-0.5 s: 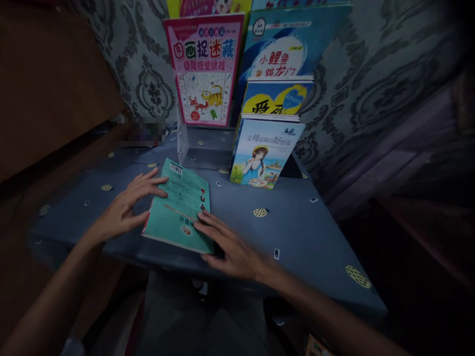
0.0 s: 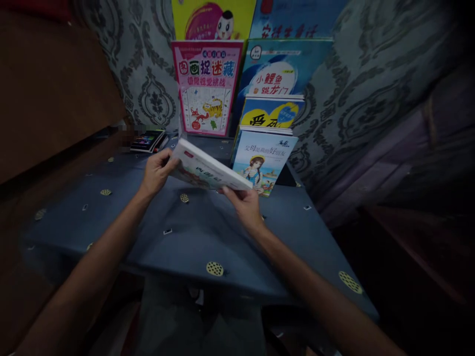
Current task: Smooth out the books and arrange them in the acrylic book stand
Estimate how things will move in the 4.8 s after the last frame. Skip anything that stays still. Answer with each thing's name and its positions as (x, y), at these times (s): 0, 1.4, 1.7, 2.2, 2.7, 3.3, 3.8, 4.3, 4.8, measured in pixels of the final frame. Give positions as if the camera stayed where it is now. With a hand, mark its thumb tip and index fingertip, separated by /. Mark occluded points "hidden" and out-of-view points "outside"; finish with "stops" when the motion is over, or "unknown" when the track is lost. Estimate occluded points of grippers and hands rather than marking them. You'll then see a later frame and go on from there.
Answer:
green and white Journey to the West book: (208, 173) (198, 177) (198, 177) (199, 183) (196, 176) (187, 192) (171, 209) (169, 208) (174, 208)
left hand: (182, 158)/(176, 167) (172, 155)/(182, 158) (172, 156)/(181, 159) (176, 161)/(184, 164) (180, 165)/(182, 166) (187, 159)/(184, 164) (189, 195)/(187, 187) (188, 234)/(192, 220) (191, 230)/(193, 221)
right hand: (220, 187)/(220, 181) (216, 183)/(210, 185) (215, 183)/(210, 185) (218, 182)/(211, 188) (219, 185)/(210, 185) (210, 194)/(199, 199) (202, 203)/(199, 203) (198, 207)/(191, 200) (207, 215)/(197, 212)

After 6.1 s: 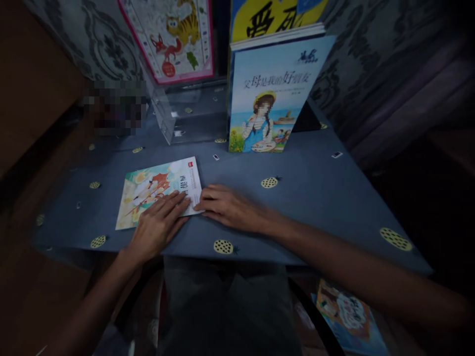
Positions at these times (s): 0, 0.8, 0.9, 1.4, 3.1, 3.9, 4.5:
green and white Journey to the West book: (160, 192) (162, 186) (161, 185) (160, 186) (173, 186) (192, 177) (188, 175)
left hand: (185, 217)/(190, 202) (178, 216)/(172, 195) (179, 222)/(172, 196) (165, 231)/(168, 214) (157, 161)/(156, 162) unknown
right hand: (200, 213)/(193, 214) (206, 162)/(197, 162) (205, 169)/(192, 166) (189, 210)/(163, 208) (192, 179)/(194, 164) (216, 157)/(218, 132) (211, 157)/(219, 124)

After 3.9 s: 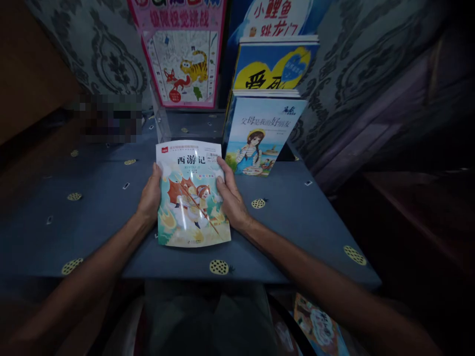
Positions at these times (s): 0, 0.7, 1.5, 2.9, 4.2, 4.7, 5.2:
green and white Journey to the West book: (191, 195) (188, 192) (189, 192) (189, 192) (195, 192) (192, 175) (192, 169)
right hand: (217, 178)/(219, 155) (214, 178)/(221, 150) (213, 187)/(217, 156) (212, 188)/(215, 157) (220, 173)/(210, 169) (221, 155)/(208, 151) (222, 159)/(207, 155)

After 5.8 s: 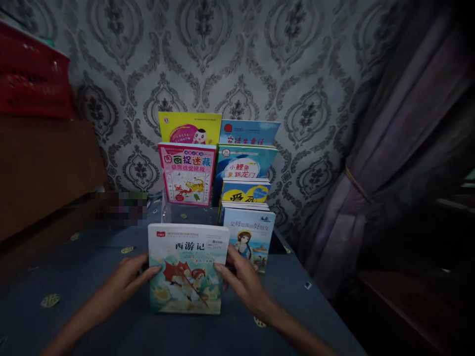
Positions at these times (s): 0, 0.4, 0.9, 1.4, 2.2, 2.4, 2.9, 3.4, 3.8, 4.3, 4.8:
green and white Journey to the West book: (187, 270) (185, 267) (186, 170) (190, 153) (189, 166) (187, 172) stops
left hand: (160, 267)/(165, 268) (160, 266)/(166, 268) (158, 176)/(159, 175) (164, 158)/(161, 159) (169, 168)/(167, 167) (168, 172)/(167, 172) (166, 172)/(162, 179) (165, 173)/(165, 174) (165, 175)/(163, 174) (166, 177)/(165, 176) (166, 171)/(164, 172)
right hand: (213, 263)/(210, 261) (211, 264)/(210, 263) (205, 175)/(206, 165) (208, 156)/(209, 144) (206, 163)/(208, 163) (208, 163)/(207, 151) (213, 165)/(208, 144) (219, 164)/(218, 141) (213, 181)/(208, 175) (208, 179)/(203, 174) (209, 177)/(202, 174)

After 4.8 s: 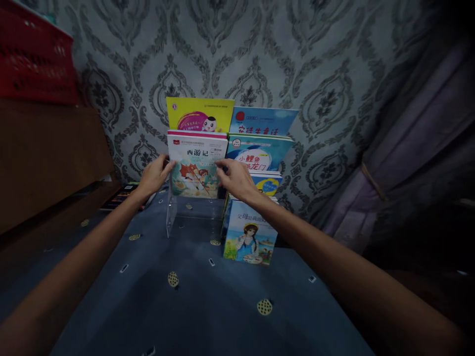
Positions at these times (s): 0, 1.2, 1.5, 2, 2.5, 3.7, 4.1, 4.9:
dark blue glossy magazine: (122, 197) (122, 197) (122, 197) (123, 200) (126, 200) (130, 233) (141, 257) (178, 294)
left hand: (174, 161)/(172, 163) (172, 148)/(172, 159) (170, 150)/(171, 158) (141, 209)/(136, 202) (138, 206)/(129, 200) (149, 236)/(143, 239) (162, 242)/(148, 247) (166, 259)/(156, 262)
right hand: (218, 169)/(211, 166) (226, 150)/(218, 150) (227, 155)/(219, 155) (177, 299)/(169, 303) (174, 300)/(166, 304) (173, 299)/(166, 305) (176, 289)/(169, 292) (200, 272)/(194, 265)

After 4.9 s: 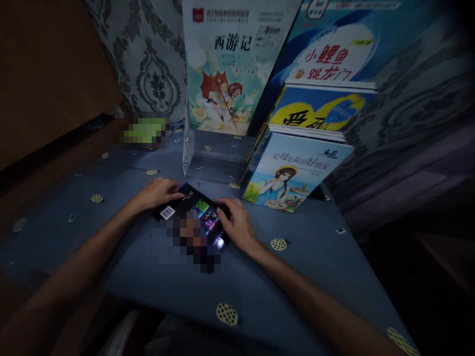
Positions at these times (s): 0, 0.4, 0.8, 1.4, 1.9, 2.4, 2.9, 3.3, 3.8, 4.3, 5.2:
dark blue glossy magazine: (194, 223) (195, 227) (197, 225) (193, 223) (196, 223) (204, 232) (211, 241) (225, 228) (218, 207) (187, 224) (187, 229)
left hand: (183, 194)/(173, 196) (189, 198)/(197, 196) (190, 240)/(209, 211) (181, 245)/(211, 223) (178, 241)/(210, 231) (195, 253)/(216, 244) (207, 268)/(208, 269) (208, 240)/(205, 241) (203, 209)/(188, 219) (192, 199)/(188, 199) (187, 199)/(194, 190)
right hand: (217, 209)/(211, 202) (221, 215)/(209, 208) (219, 216)/(208, 208) (219, 216)/(208, 208) (217, 216)/(209, 209) (219, 214)/(212, 217) (230, 212)/(219, 226) (244, 201)/(225, 226) (250, 213)/(237, 209) (221, 218)/(225, 217) (220, 211)/(210, 206)

